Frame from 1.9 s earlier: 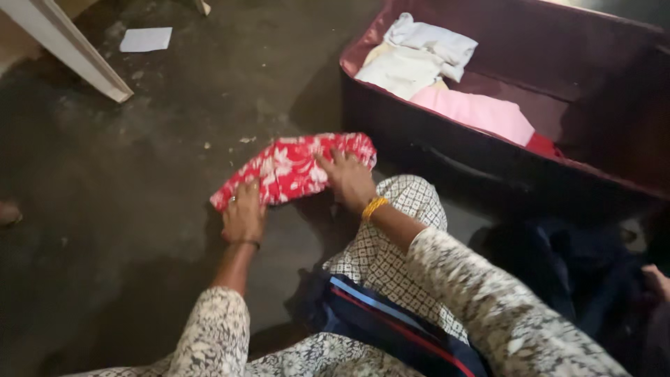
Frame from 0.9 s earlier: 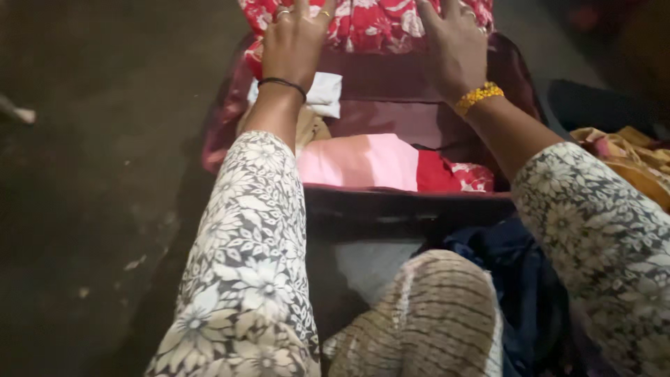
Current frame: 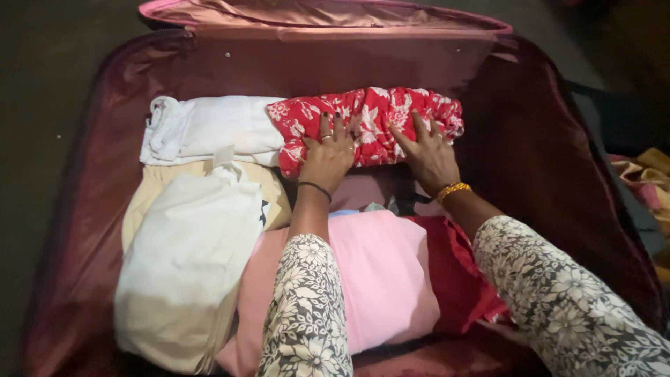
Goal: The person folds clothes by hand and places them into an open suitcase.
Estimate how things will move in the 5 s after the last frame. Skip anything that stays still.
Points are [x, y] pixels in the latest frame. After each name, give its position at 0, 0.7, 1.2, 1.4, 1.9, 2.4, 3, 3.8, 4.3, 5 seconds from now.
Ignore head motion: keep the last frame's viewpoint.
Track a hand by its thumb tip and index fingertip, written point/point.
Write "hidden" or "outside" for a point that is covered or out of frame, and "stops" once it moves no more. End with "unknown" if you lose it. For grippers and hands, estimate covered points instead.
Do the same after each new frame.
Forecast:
red garment with white flowers: [366, 128] [373, 141] [369, 147] [369, 143] [357, 126] [352, 112] stops
left hand: [341, 146]/[340, 133] [373, 128]/[358, 101] [357, 158]/[339, 116] [356, 151]/[335, 110] [333, 154]/[328, 141] [301, 118]/[296, 81] [265, 122]/[247, 18] [444, 188]/[456, 119] outside outside
right hand: [412, 150]/[389, 122] [388, 136]/[391, 109] [371, 146]/[381, 114] [371, 144]/[380, 114] [392, 161]/[391, 135] [438, 162]/[431, 115] [425, 112]/[419, 31] [513, 184]/[554, 103] outside outside

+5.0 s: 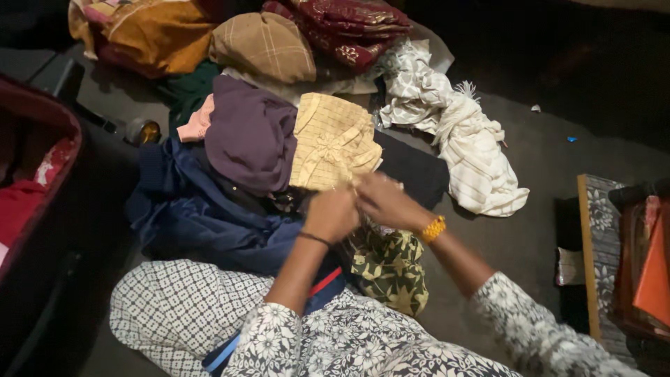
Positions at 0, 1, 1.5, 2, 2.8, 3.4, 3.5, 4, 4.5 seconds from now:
green garment with yellow flowers: [387, 257] [378, 223] outside outside outside outside outside outside outside
left hand: [354, 208]/[354, 199] [367, 179]/[354, 159] outside outside outside outside outside outside outside
right hand: [357, 206]/[353, 192] [376, 175]/[373, 165] outside outside outside outside outside outside outside

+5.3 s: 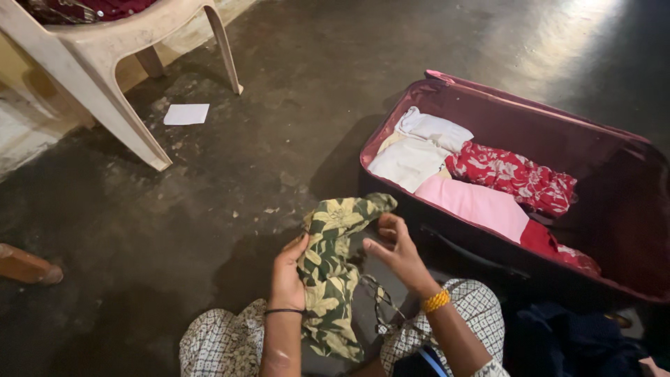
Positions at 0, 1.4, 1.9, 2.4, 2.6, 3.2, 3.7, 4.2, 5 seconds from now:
green garment with yellow flowers: [333, 267] [350, 271] [353, 262] [357, 271] [334, 261] [321, 246] [318, 239] [310, 273] [324, 258]
left hand: [305, 236]/[317, 229] [310, 208]/[339, 207] [349, 220]/[314, 182] [334, 217]/[333, 203] [288, 201]/[293, 193] [286, 197]/[270, 177] [254, 203]/[261, 193] [324, 182]/[333, 189] [322, 187]/[328, 180]
right hand: [366, 244]/[375, 230] [374, 222]/[371, 205] [386, 194]/[376, 189] [361, 205]/[358, 195] [385, 211]/[381, 201] [454, 161]/[442, 146] [473, 141]/[463, 135] [334, 244]/[336, 196] [336, 259]/[349, 221]

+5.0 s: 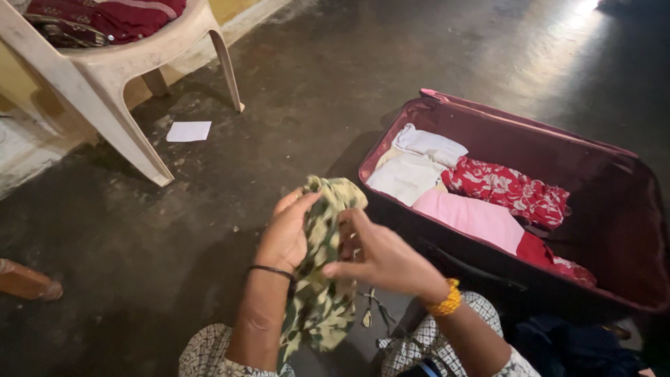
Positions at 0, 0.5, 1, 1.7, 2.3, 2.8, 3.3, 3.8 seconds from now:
green garment with yellow flowers: [322, 262] [358, 262] [328, 261] [329, 254] [351, 271] [338, 247] [333, 247] [330, 261]
left hand: [320, 194]/[326, 187] [331, 216]/[322, 178] [323, 197]/[323, 165] [294, 203]/[304, 197] [318, 241]/[325, 234] [341, 308]/[335, 291] [319, 273]/[321, 275] [280, 210]/[276, 200]
right hand: [334, 262]/[346, 226] [368, 188]/[361, 181] [343, 206]/[342, 213] [355, 256]/[353, 210] [378, 201]/[366, 207] [359, 303]/[358, 284] [377, 272]/[372, 265] [412, 183]/[404, 182]

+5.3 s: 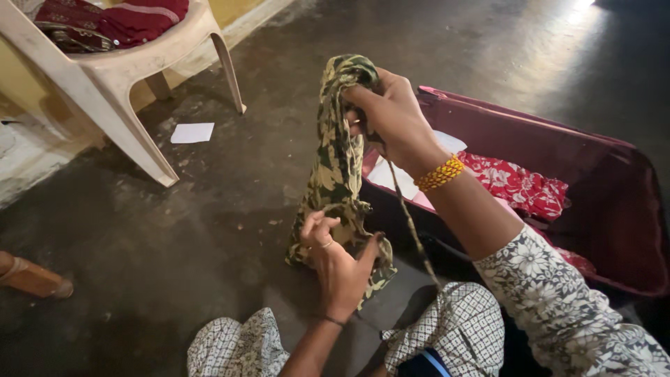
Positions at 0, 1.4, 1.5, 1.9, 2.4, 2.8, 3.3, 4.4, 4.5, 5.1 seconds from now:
green garment with yellow flowers: [337, 183] [294, 234] [290, 230] [277, 233] [291, 237] [281, 197] [288, 198] [350, 245] [350, 248] [357, 213]
left hand: [374, 231]/[325, 211] [249, 158]/[237, 140] [225, 158]/[212, 141] [164, 181]/[149, 170] [199, 171]/[191, 160] [134, 146]/[116, 141] [161, 151]/[138, 142] [313, 132]/[312, 110] [323, 124]/[322, 107] [325, 116]/[324, 102]
right hand: [343, 92]/[337, 89] [340, 264]/[347, 238] [358, 259]/[367, 238] [380, 188]/[377, 184] [369, 150]/[374, 138] [383, 112]/[382, 107] [387, 104]/[380, 88] [375, 143]/[375, 124] [354, 136]/[352, 119] [347, 119]/[348, 89]

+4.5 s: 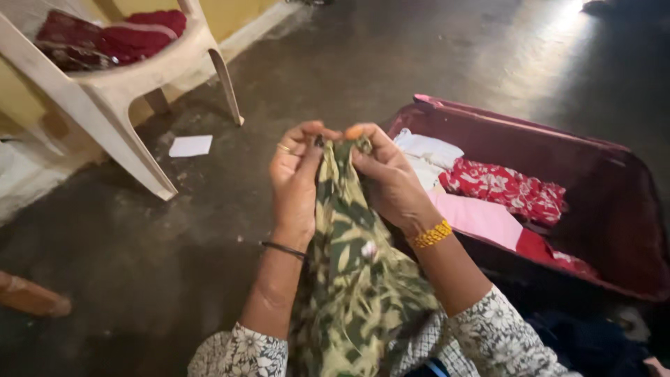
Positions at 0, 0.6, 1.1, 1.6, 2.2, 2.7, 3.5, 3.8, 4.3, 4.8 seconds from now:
green garment with yellow flowers: [354, 267] [360, 231] [347, 255] [323, 222] [287, 160] [324, 253] [327, 272] [322, 270] [326, 265] [323, 270]
left hand: [325, 143]/[324, 126] [327, 135]/[326, 121] [311, 146]/[317, 143] [293, 172]/[285, 149] [254, 130]/[252, 108] [323, 337]/[330, 317] [348, 307]/[341, 284] [363, 270]/[360, 249] [373, 246]/[371, 239] [330, 216]/[326, 193]
right hand: [356, 154]/[354, 137] [348, 138]/[349, 108] [332, 149]/[322, 143] [335, 154]/[320, 151] [316, 108]/[292, 95] [358, 316]/[342, 312] [374, 280]/[373, 272] [378, 274]/[386, 259] [363, 284]/[361, 277] [357, 285]/[365, 256]

